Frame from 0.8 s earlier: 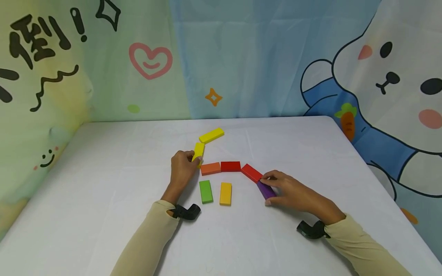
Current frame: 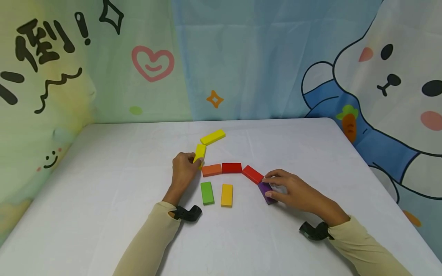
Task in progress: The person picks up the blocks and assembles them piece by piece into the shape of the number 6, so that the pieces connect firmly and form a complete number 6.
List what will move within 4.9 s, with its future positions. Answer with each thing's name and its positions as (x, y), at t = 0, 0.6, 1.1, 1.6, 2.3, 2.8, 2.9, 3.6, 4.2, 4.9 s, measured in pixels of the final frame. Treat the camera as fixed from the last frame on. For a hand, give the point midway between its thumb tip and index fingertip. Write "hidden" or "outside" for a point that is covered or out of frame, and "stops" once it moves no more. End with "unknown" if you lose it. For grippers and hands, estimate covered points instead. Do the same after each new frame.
green block: (207, 193) (207, 193) (207, 193) (207, 193) (204, 191) (200, 190) (199, 191) (194, 184) (195, 180) (194, 179)
golden-yellow block: (227, 195) (227, 195) (227, 195) (227, 195) (224, 194) (224, 190) (224, 190) (225, 189) (221, 189) (214, 193)
left hand: (205, 156) (198, 163) (211, 180) (214, 186) (210, 186) (209, 190) (208, 188) (200, 176) (199, 172) (200, 169)
right hand: (268, 188) (256, 183) (242, 189) (238, 195) (230, 195) (230, 192) (230, 191) (231, 189) (227, 187) (219, 191)

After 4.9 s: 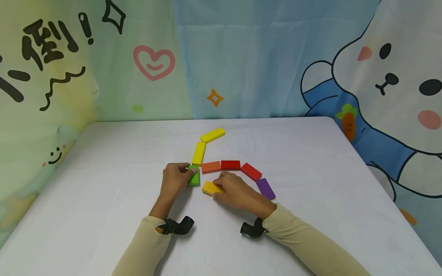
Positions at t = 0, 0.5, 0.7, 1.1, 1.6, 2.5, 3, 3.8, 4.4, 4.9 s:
golden-yellow block: (213, 189) (209, 190) (208, 191) stops
left hand: (199, 166) (201, 165) (201, 165) (201, 165) (201, 167) (207, 180) stops
right hand: (218, 187) (215, 189) (214, 190) (213, 191) (212, 192) (211, 192) (210, 192) (210, 190) (226, 188) (257, 187)

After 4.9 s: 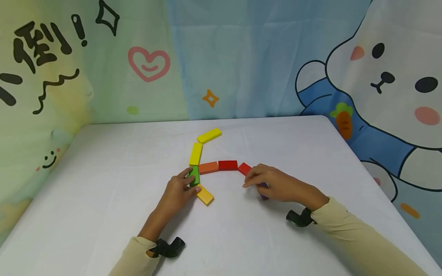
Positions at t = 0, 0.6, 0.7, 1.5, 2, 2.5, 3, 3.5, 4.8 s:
purple block: (264, 190) (264, 189) (264, 189) (258, 196) (257, 197) (249, 196) (239, 197) (230, 200) (225, 202)
right hand: (254, 187) (266, 189) (266, 189) (261, 195) (260, 196) (252, 195) (242, 197) (233, 199) (227, 202)

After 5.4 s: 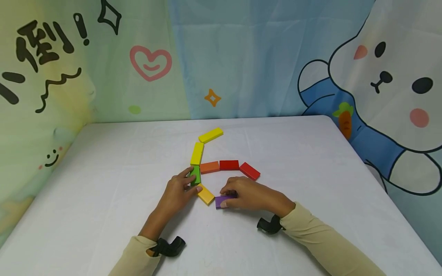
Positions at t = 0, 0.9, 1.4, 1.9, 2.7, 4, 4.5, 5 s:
red block: (250, 172) (249, 171) (250, 172) (250, 172) (249, 174) (246, 180) (245, 180) (243, 181)
right hand: (227, 199) (248, 175) (252, 172) (253, 172) (252, 174) (248, 179) (245, 180) (244, 181)

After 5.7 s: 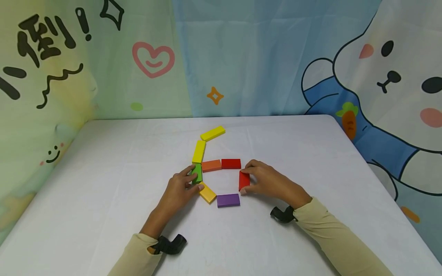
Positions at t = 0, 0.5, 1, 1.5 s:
right hand: (245, 181) (245, 162) (237, 161) (237, 165)

